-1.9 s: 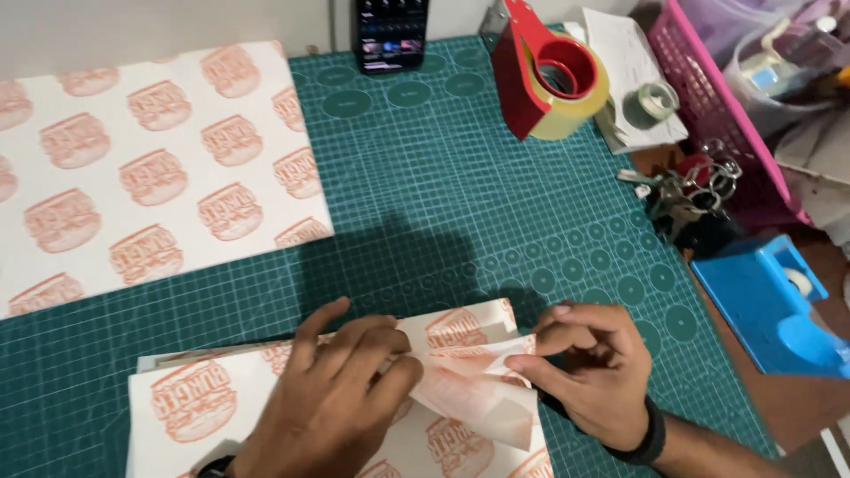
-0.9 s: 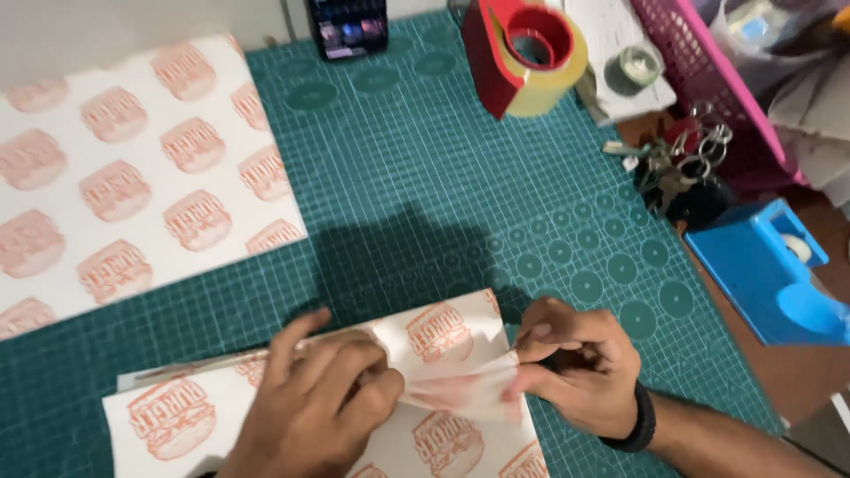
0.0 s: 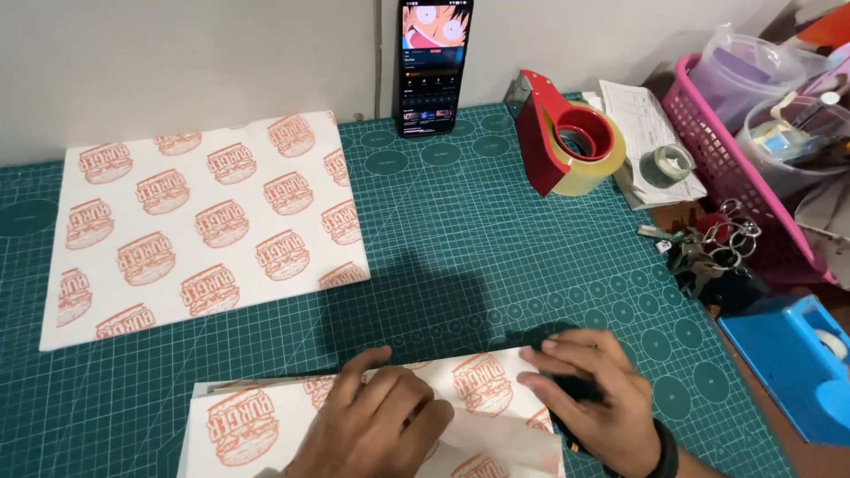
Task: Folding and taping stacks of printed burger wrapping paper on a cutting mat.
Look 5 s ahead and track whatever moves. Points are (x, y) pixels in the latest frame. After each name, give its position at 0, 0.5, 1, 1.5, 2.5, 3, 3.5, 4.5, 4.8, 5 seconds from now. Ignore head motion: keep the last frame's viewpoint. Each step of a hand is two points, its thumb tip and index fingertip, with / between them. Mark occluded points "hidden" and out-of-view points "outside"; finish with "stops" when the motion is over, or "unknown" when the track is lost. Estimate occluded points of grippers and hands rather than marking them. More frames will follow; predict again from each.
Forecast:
stack of burger-print wrapping paper: (372, 428) (372, 430) (372, 432) (373, 432) (373, 444) stops
left hand: (445, 412)/(438, 411) (423, 403)/(439, 404) (424, 415)/(436, 402) (420, 411)/(433, 415) stops
right hand: (527, 385)/(544, 347) (524, 387)/(541, 344) (526, 390)/(544, 341) (527, 397)/(542, 348) (524, 386)/(542, 341) (522, 389)/(540, 353) (523, 391)/(540, 351) (523, 391)/(542, 348) (548, 392)/(561, 351) (526, 391)/(553, 342)

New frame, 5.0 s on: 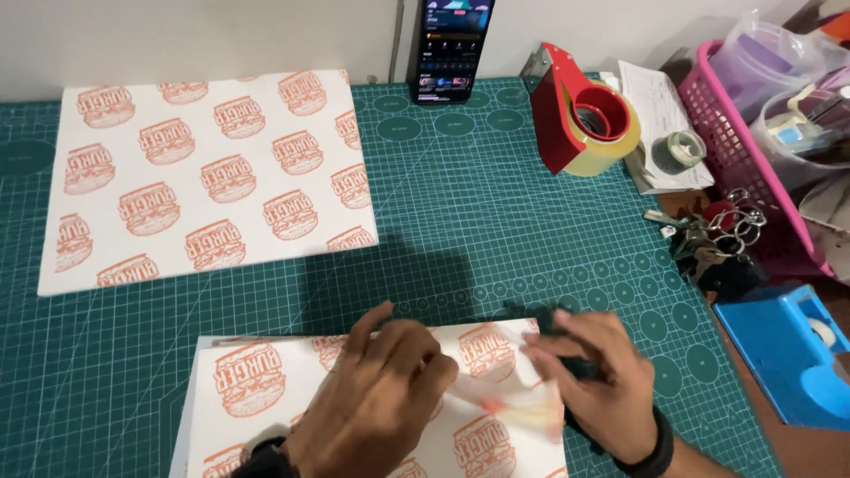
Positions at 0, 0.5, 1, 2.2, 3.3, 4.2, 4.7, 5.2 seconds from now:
left hand: (428, 373)/(435, 378) (428, 380)/(432, 375) (424, 377)/(434, 374) (429, 374)/(444, 374) (423, 376)/(439, 374) (414, 380)/(456, 369) (429, 374)/(460, 367) (429, 373)/(455, 374)
right hand: (531, 361)/(563, 314) (534, 358)/(569, 306) (533, 362)/(561, 323) (549, 381)/(581, 361) (525, 366)/(548, 326) (542, 356)/(562, 318) (551, 358)/(575, 308) (547, 359)/(565, 318)

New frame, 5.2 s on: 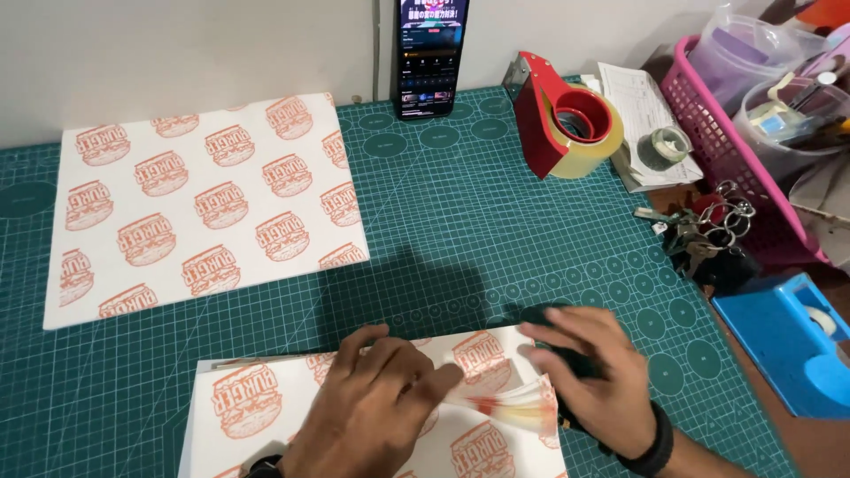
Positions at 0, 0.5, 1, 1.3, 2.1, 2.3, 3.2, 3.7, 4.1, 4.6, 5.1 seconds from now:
left hand: (421, 381)/(446, 381) (424, 386)/(449, 381) (416, 380)/(439, 378) (419, 383)/(433, 386) (418, 388)/(435, 380) (420, 388)/(442, 382) (420, 390)/(432, 382) (420, 387)/(435, 373) (415, 386)/(440, 373) (414, 385)/(429, 379) (427, 383)/(435, 375)
right hand: (539, 361)/(554, 319) (545, 361)/(561, 313) (540, 360)/(554, 314) (529, 377)/(539, 332) (526, 375)/(548, 339) (552, 382)/(570, 349) (527, 362)/(539, 323) (528, 365)/(537, 319) (549, 362)/(558, 322) (544, 376)/(565, 354) (534, 376)/(557, 349)

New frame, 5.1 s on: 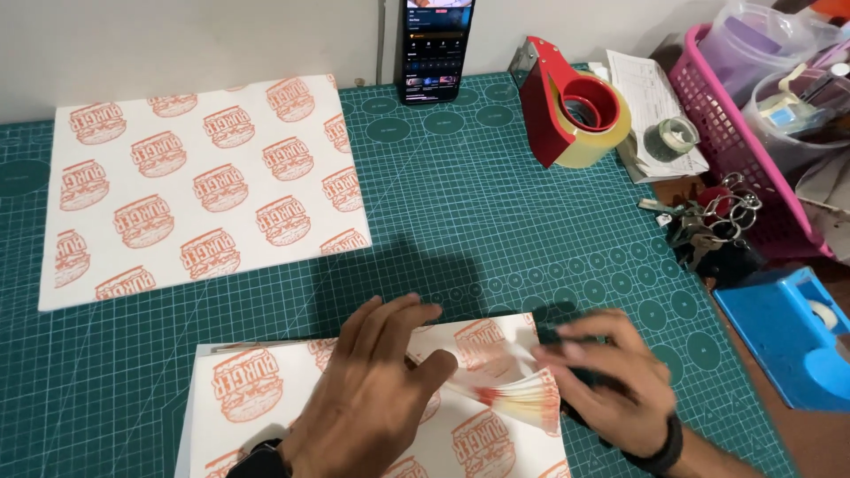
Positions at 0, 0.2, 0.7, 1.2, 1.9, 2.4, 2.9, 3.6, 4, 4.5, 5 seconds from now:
left hand: (431, 373)/(439, 365) (418, 378)/(442, 375) (415, 379)/(439, 369) (412, 372)/(433, 367) (424, 380)/(442, 361) (422, 374)/(436, 366) (423, 375)/(443, 364) (427, 379)/(436, 362) (419, 370)/(436, 364) (415, 371)/(437, 363) (424, 380)/(432, 372)
right hand: (538, 368)/(563, 341) (550, 359)/(568, 329) (558, 364)/(576, 328) (557, 366)/(571, 339) (530, 357)/(543, 318) (543, 356)/(554, 314) (554, 359)/(566, 319) (529, 351)/(549, 305) (553, 355)/(570, 319) (548, 360)/(569, 320) (565, 381)/(575, 345)

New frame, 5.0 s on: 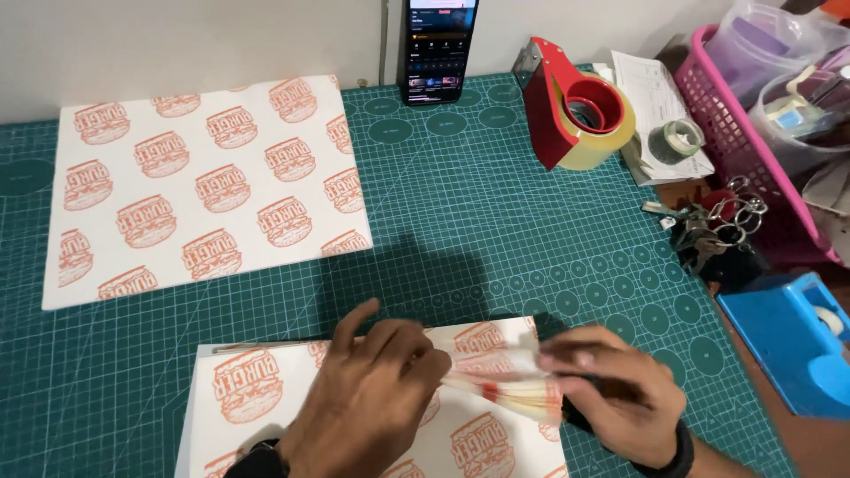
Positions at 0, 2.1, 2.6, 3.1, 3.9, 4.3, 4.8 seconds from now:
stack of burger-print wrapping paper: (376, 409) (95, 455) (82, 448) (48, 458) stops
thick stack of burger-print wrapping paper: hidden (355, 474) (355, 474) (355, 474) (355, 474) (372, 447) (377, 428)
left hand: (423, 383)/(431, 375) outside outside outside (414, 364)/(405, 364) (433, 382)/(421, 327) (408, 371)/(416, 376)

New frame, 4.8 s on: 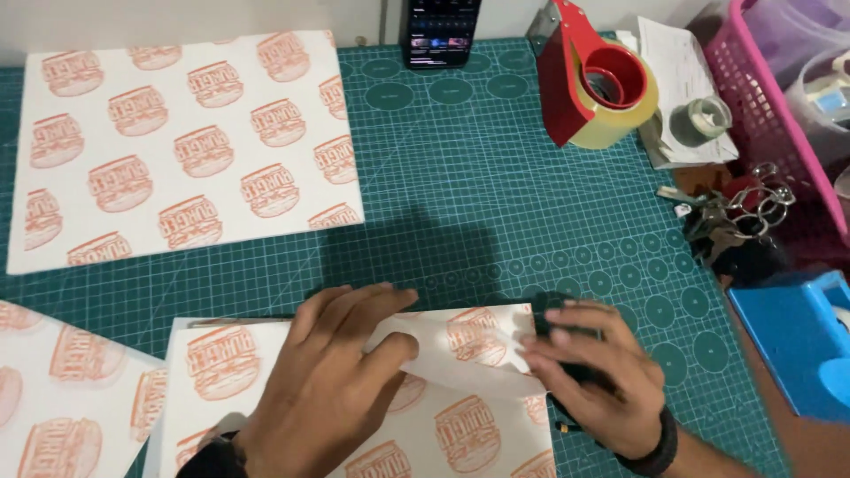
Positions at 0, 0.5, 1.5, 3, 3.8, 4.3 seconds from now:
left hand: (396, 350)/(403, 355) (402, 348)/(417, 357) (408, 343)/(419, 367) (403, 339)/(415, 370) (412, 343)/(420, 363) (391, 342)/(419, 363)
right hand: (527, 363)/(552, 332) (540, 363)/(573, 337) (567, 367)/(579, 340) (533, 336)/(546, 313) (553, 384)/(594, 359) (562, 361)/(575, 330)

